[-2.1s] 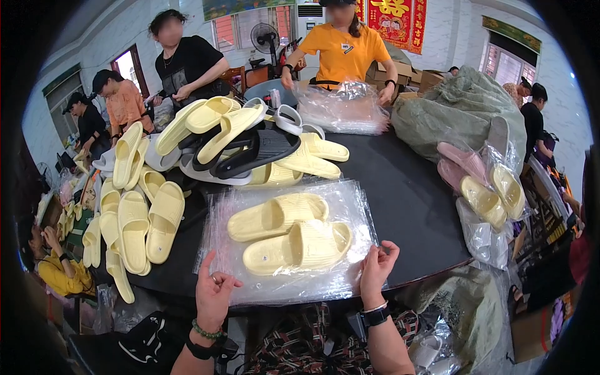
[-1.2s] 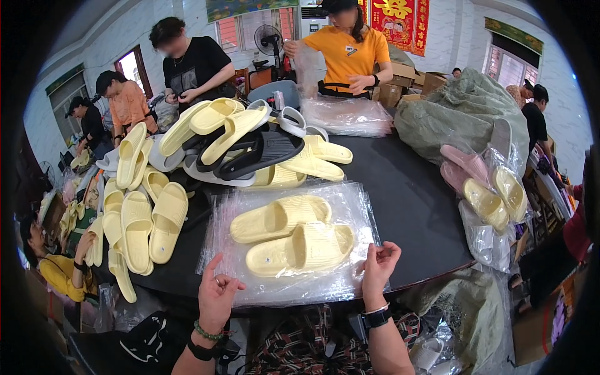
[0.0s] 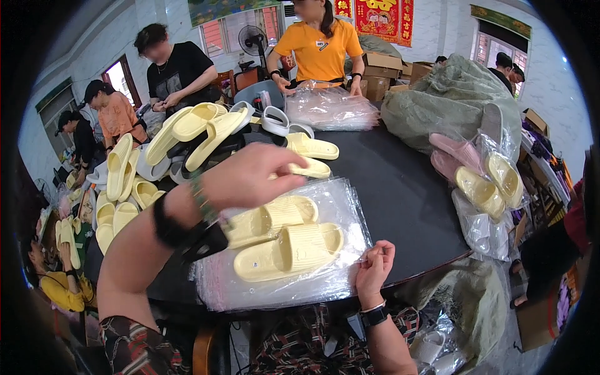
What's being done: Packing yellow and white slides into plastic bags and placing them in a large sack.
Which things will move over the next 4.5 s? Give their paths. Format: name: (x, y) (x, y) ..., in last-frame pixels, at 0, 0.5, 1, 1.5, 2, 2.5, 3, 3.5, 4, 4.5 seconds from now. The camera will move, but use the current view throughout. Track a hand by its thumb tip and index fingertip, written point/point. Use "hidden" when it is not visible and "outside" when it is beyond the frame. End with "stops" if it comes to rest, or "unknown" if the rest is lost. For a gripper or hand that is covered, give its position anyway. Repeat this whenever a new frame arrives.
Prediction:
left hand: (299, 184)/(301, 169) (315, 189)/(307, 188) (311, 176)/(307, 172) (319, 171)/(317, 170) (328, 176)/(326, 175) (286, 176)/(283, 170) (244, 246)/(252, 232) (230, 232)/(220, 227) (217, 223)/(215, 213) (250, 255)/(258, 243)
right hand: (372, 252)/(379, 243) (366, 251)/(373, 245) (366, 256)/(376, 247) (365, 254)/(370, 244) (370, 260)/(372, 253) (339, 241)/(349, 221) unknown

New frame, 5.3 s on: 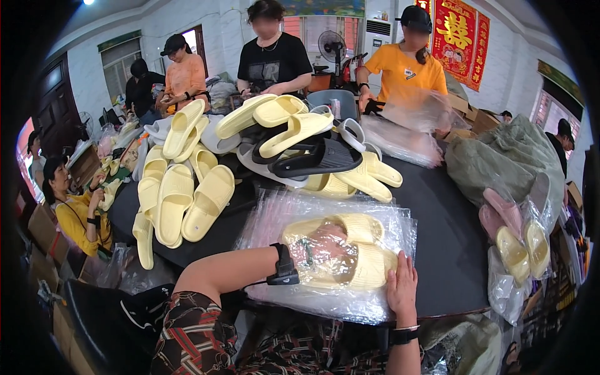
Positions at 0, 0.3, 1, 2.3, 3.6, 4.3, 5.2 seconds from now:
pair of pale yellow slides: (339, 251) (320, 249) (240, 169) (353, 238) (269, 229) (295, 251) (297, 254)
left hand: (347, 252)/(334, 246) (317, 250)/(317, 242) (217, 166)/(227, 151) (360, 231)/(351, 224) (264, 224)/(259, 222) (303, 250)/(300, 240) (312, 250)/(301, 245)
right hand: (390, 270)/(402, 253) (386, 271)/(399, 253) (366, 281)/(397, 253) (386, 270)/(395, 254) (385, 272)/(397, 254) (391, 271)/(400, 254) unknown

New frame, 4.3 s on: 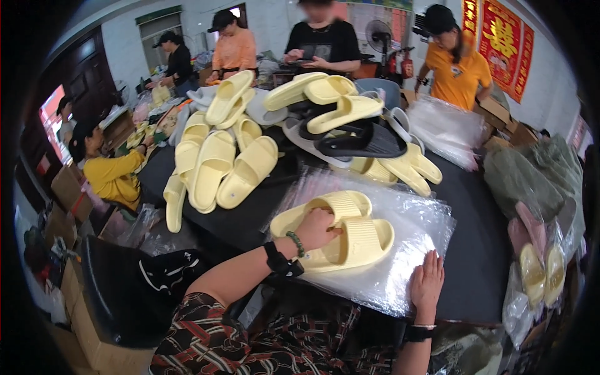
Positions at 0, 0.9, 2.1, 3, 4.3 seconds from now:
pair of pale yellow slides: (332, 232) (340, 235) (335, 231) (332, 230) (303, 85)
left hand: (340, 232)/(338, 221) (350, 233)/(339, 227) (322, 218)/(323, 212) (336, 232)/(326, 230) (333, 151)/(328, 125)

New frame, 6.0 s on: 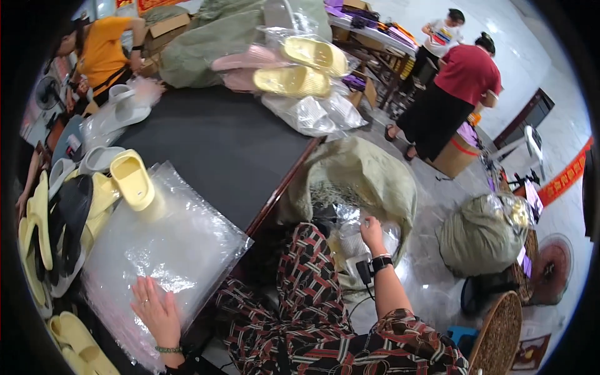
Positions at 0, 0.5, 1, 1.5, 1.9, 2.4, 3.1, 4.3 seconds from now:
pair of white slides in a clear bag: (361, 239) (367, 243) (374, 237) (368, 218) (367, 201) (364, 189) (142, 262) (142, 256)
right hand: (362, 224)/(366, 218) (359, 260)/(370, 248) (382, 245)/(383, 244) (394, 209)/(397, 208) (389, 180)/(391, 179) (414, 157)/(413, 160) (161, 192)/(156, 187) (171, 172)/(183, 184)

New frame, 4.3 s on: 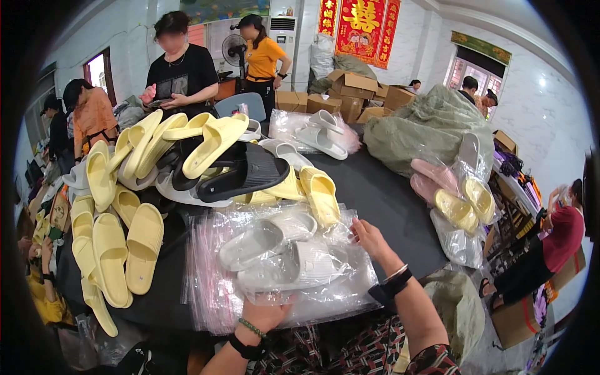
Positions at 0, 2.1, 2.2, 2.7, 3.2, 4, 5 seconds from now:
pair of white slides in a clear bag: (284, 251) (277, 250) (271, 250) (282, 250) stops
second pair of pale yellow slides: (307, 191) (307, 191) (307, 191) (306, 188) (309, 187) (349, 180) (354, 187)
left hand: (295, 300)/(286, 281) (281, 292)/(267, 285) (276, 301)/(266, 292) (296, 295)/(292, 278) (298, 296)/(288, 278) (296, 300)/(287, 283) (292, 298)/(280, 285)
right hand: (354, 218)/(351, 231) (549, 174)/(548, 191) (519, 120)/(518, 139) (337, 188)/(342, 183) (327, 172)/(332, 173) (358, 200)/(360, 186) (350, 238)/(348, 242)

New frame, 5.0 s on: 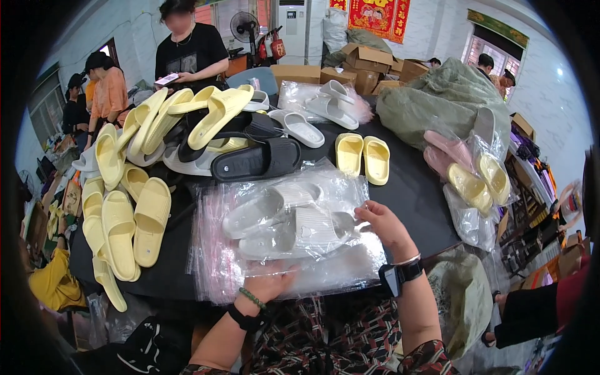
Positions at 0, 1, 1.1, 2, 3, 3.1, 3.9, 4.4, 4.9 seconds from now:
pair of white slides in a clear bag: (289, 221) (285, 225) (281, 228) (282, 226) (280, 224) (281, 225) (294, 222) (298, 230) (297, 233)
left hand: (296, 270)/(285, 257) (226, 253)/(223, 249) (214, 239)/(212, 235) (243, 223)/(231, 209) (238, 219)/(236, 213) (246, 224)/(245, 209) (287, 221)/(282, 212) (293, 230)/(291, 221) (285, 231)/(287, 219)
right hand: (357, 209)/(355, 214) (366, 225)/(362, 224) (362, 225)/(358, 224) (356, 227)/(354, 227) (354, 227)/(353, 228) (355, 227)/(353, 228) (372, 242)/(379, 245) (383, 238)/(392, 230) (344, 220)/(347, 199)

